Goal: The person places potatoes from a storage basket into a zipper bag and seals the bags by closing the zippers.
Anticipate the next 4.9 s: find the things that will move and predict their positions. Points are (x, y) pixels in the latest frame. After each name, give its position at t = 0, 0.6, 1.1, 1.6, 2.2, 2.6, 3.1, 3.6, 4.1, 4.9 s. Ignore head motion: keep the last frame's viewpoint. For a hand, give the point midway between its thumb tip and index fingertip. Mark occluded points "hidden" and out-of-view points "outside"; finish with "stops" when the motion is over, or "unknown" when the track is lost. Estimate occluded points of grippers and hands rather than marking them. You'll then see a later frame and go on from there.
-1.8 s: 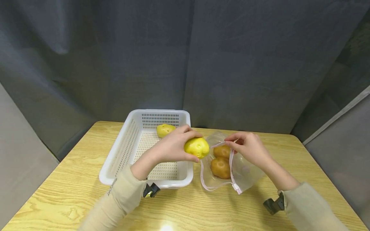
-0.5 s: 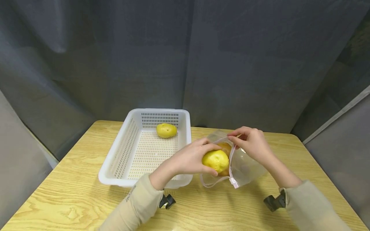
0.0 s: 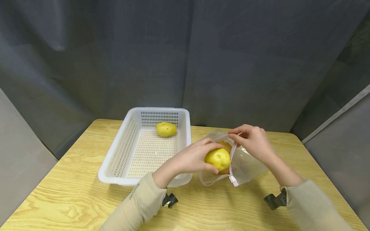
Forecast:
small yellow potato: (218, 159) (218, 151) (219, 150) (219, 149) (221, 148) (216, 148) (210, 147) (211, 152) stops
left hand: (226, 159) (224, 149) (223, 149) (222, 148) (220, 142) (219, 145) (221, 156) (218, 155) (213, 150) (205, 136)

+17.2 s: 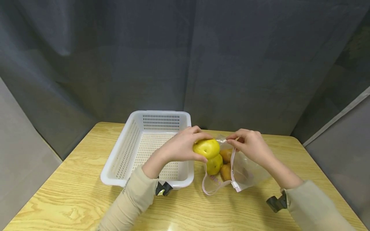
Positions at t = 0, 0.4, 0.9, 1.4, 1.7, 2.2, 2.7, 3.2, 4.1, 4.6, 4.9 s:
large yellow potato: (206, 149) (211, 155) (217, 162) (220, 165) (220, 165) (223, 168) (227, 173) (229, 174) (231, 180) (232, 184) (231, 184)
left hand: (215, 150) (219, 155) (224, 162) (227, 165) (227, 165) (230, 167) (233, 171) (235, 171) (235, 174) (238, 182) (237, 184)

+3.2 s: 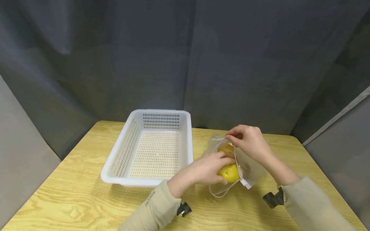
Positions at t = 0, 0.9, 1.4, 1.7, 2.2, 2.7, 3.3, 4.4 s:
large yellow potato: (229, 173) (231, 179) (231, 183) (230, 183) (229, 184) (224, 184) stops
left hand: (235, 170) (235, 173) (238, 181) (237, 183) (229, 182) (223, 172) (213, 164) (210, 162)
right hand: (230, 137) (232, 135) (232, 139) (232, 141) (231, 144) (232, 145) (232, 146) (235, 149)

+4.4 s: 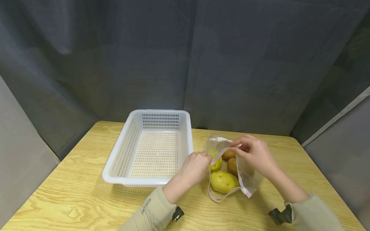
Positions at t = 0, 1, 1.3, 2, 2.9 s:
right hand: (235, 147) (247, 164) (248, 173) (249, 189) (249, 190)

